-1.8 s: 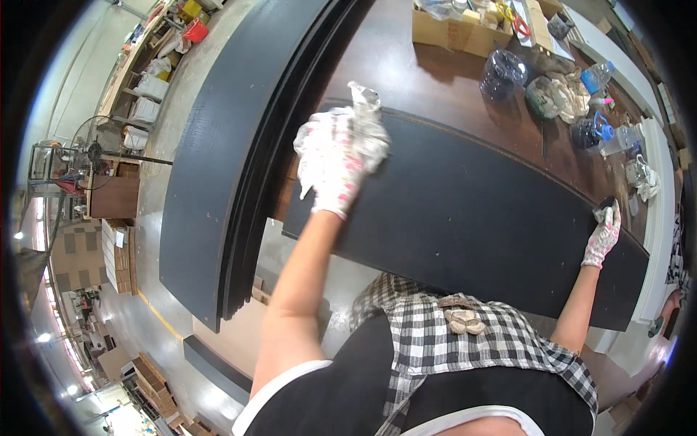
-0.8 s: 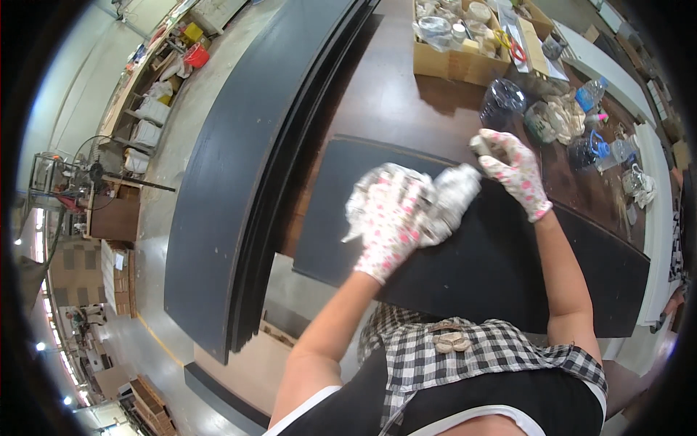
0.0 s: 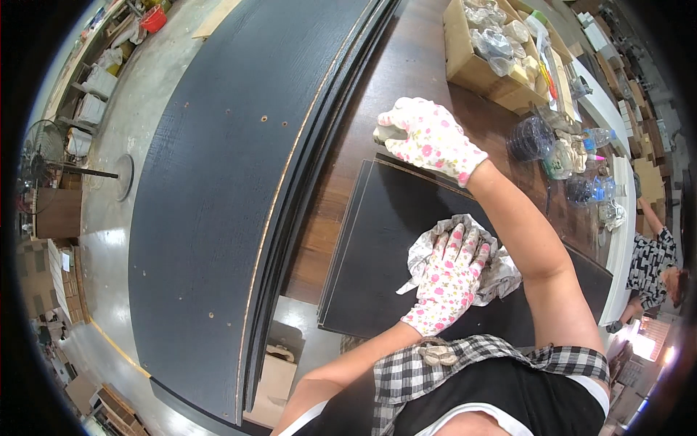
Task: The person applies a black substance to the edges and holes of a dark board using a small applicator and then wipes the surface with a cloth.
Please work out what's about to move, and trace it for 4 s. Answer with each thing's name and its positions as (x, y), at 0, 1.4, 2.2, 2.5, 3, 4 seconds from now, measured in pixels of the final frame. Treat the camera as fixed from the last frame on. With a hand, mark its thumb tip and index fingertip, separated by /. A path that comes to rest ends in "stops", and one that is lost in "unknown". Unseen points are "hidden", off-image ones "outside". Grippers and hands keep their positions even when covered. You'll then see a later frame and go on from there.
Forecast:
crumpled white cloth: (463, 257) (458, 258) (464, 273) (470, 273) (468, 278) (533, 292)
small sponge applicator: (388, 133) (425, 164) (442, 168) (524, 206) (554, 226) (581, 248)
left hand: (478, 277)/(484, 244) (479, 275)/(483, 247) (469, 297)/(488, 267) (467, 290)/(482, 270) (461, 290)/(475, 269) (528, 301)/(538, 288)
right hand: (386, 143)/(387, 132) (421, 172)/(418, 150) (445, 185)/(446, 169) (515, 213)/(516, 203) (540, 231)/(542, 225) (581, 253)/(580, 253)

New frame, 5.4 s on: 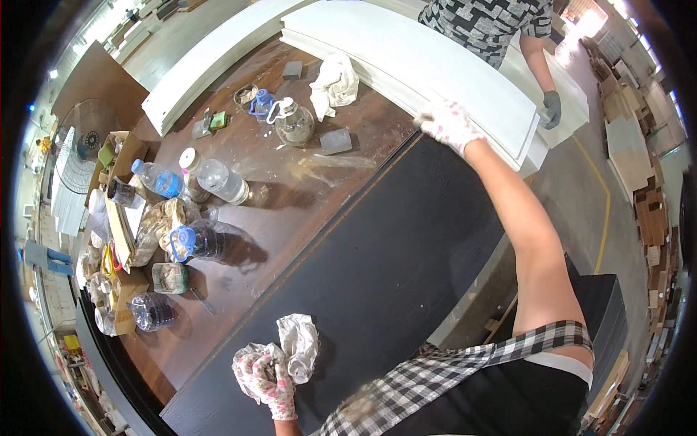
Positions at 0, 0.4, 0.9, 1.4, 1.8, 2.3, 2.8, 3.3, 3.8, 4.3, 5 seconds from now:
crumpled white cloth: (285, 353) (285, 353) (257, 291) (397, 148) (366, 188) (187, 378) (157, 373) (289, 277) (331, 240) (352, 252) (364, 215)
small sponge applicator: (420, 120) (397, 143) (420, 177) (456, 211) (462, 210) (453, 218) (300, 317) (417, 189) (427, 133) (443, 203) (462, 213)
left hand: (281, 359)/(272, 359) (279, 358)/(270, 356) (259, 302)/(244, 287) (402, 140)/(393, 139) (361, 185)/(353, 180) (177, 383)/(174, 378) (158, 382)/(153, 379) (286, 283)/(276, 268) (323, 245)/(316, 229) (349, 250)/(346, 231) (359, 215)/(349, 202)
right hand: (419, 127)/(422, 121) (397, 148)/(401, 142) (427, 203)/(424, 188) (456, 224)/(463, 203) (465, 215)/(467, 197) (455, 210)/(454, 194) (303, 327)/(295, 315) (412, 195)/(413, 186) (424, 139)/(428, 134) (440, 215)/(442, 200) (466, 214)/(466, 199)

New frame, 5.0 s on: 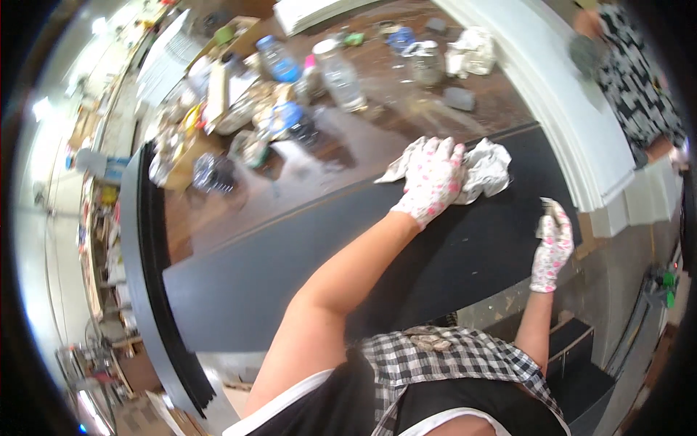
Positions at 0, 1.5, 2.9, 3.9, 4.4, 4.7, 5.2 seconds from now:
crumpled white cloth: (463, 169) (348, 187) (327, 183) (315, 177) (290, 205) (265, 242) (249, 251)
small sponge applicator: (544, 216) (497, 292) (460, 305) (505, 254) (353, 310) (421, 284) (446, 264)
left hand: (459, 166)/(455, 151) (336, 195)/(338, 178) (314, 188)/(316, 171) (305, 182)/(305, 167) (279, 211)/(280, 198) (257, 248)/(258, 237) (240, 258)/(239, 247)
right hand: (547, 218)/(553, 204) (487, 296)/(500, 288) (457, 314)/(469, 304) (507, 263)/(514, 253) (354, 319)/(356, 312) (402, 298)/(410, 291) (439, 275)/(443, 267)

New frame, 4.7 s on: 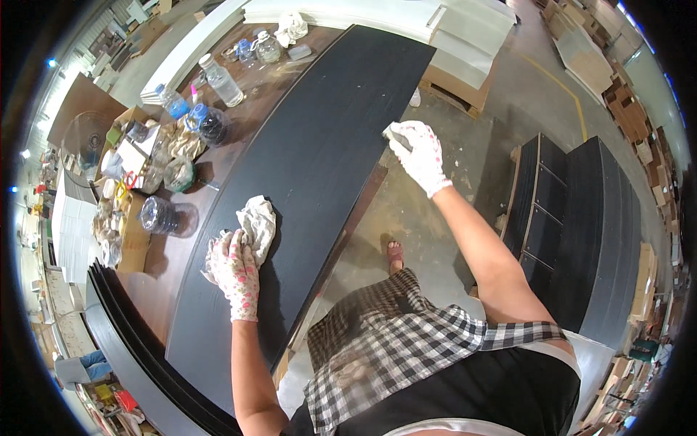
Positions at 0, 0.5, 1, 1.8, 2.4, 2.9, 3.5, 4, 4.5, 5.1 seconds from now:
crumpled white cloth: (251, 234) (242, 263) (239, 263) (329, 383) (323, 391) (330, 384) (328, 382) (306, 394) (294, 292) (402, 79)
small sponge applicator: (392, 133) (395, 118) (363, 179) (259, 365) (237, 414) (241, 410) (280, 320) (345, 231) (396, 234) (466, 221)
left hand: (246, 248)/(241, 233) (238, 279)/(231, 266) (235, 278)/(229, 265) (316, 380)/(322, 377) (309, 391)/(309, 383) (317, 381)/(314, 372) (316, 382)/(320, 377) (289, 391)/(288, 382) (308, 304)/(308, 278) (422, 87)/(418, 77)
right hand: (392, 156)/(391, 150) (399, 129)/(396, 123) (372, 194)/(366, 184) (271, 370)/(256, 367) (246, 415)/(239, 415) (252, 409)/(244, 409) (283, 336)/(276, 332) (345, 247)/(345, 237) (401, 241)/(403, 231) (468, 222)/(470, 216)

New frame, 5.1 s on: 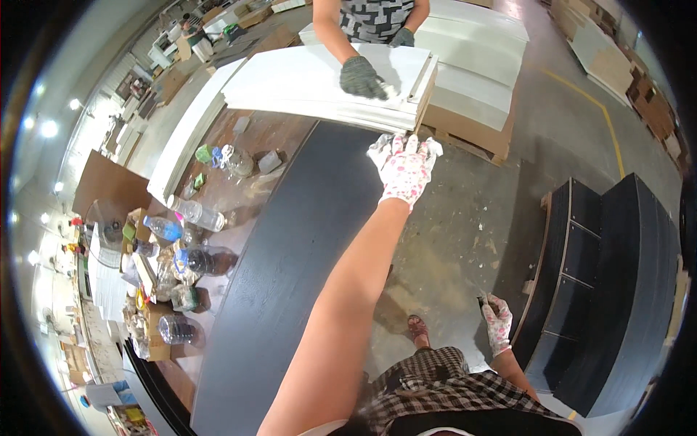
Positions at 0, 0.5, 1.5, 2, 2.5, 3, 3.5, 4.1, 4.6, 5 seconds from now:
crumpled white cloth: (403, 153) (311, 342) (265, 409) (236, 396) (265, 329) (311, 259) (370, 194) (427, 159) (288, 397) outside
small sponge applicator: (484, 304) (422, 253) (331, 273) (324, 292) (443, 216) (442, 164) (494, 153) (487, 143) (257, 236) (241, 264)
long dark board: (300, 256) (300, 256) (300, 256) (300, 256) (300, 256) (300, 256) (300, 256) (300, 256) (300, 256) (375, 284)
left hand: (427, 160)/(423, 147) (339, 360)/(341, 339) (266, 411)/(256, 407) (241, 401)/(232, 398) (273, 333)/(261, 324) (324, 264)/(309, 247) (384, 191)/(376, 169) (446, 173)/(446, 150) (298, 407)/(276, 399) outside
right hand: (485, 305)/(488, 298) (426, 256)/(424, 238) (329, 275)/(320, 262) (324, 297)/(314, 286) (443, 220)/(438, 204) (451, 166)/(445, 153) (505, 159)/(502, 148) (492, 148)/(490, 132) (266, 240)/(250, 223) (244, 271)/(229, 249)

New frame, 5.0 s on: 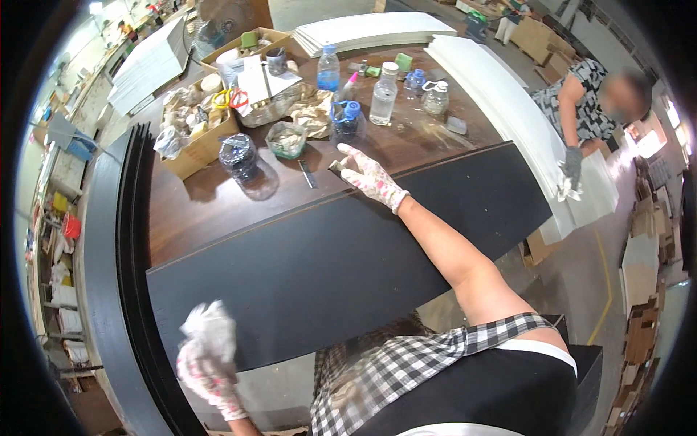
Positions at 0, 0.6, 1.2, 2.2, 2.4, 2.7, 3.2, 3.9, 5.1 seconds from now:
crumpled white cloth: (209, 338) (326, 341) (326, 253) hidden (135, 260) (48, 311) (381, 133) (333, 155) (525, 114)
small sponge applicator: (340, 168) (367, 177) (497, 80) (458, 70) (477, 76) (479, 70) (515, 68) (526, 116) (530, 113)
long dark board: (365, 259) (368, 264) (345, 191) (317, 198) (321, 196) (324, 195) (344, 168) (344, 163) (359, 176)
left hand: (220, 354)/(196, 341) (350, 352)/(361, 323) (298, 241)/(332, 180) (67, 294)/(79, 298) (97, 291)/(105, 290) (84, 287)/(88, 285) (354, 140)/(355, 107) (329, 157)/(288, 124) (532, 114)/(529, 109)
right hand: (340, 175)/(339, 150) (377, 187)/(375, 153) (506, 96)/(509, 61) (481, 76)/(478, 57) (494, 76)/(489, 56) (493, 76)/(489, 62) (534, 87)/(531, 66) (522, 128)/(531, 113) (539, 119)/(534, 111)

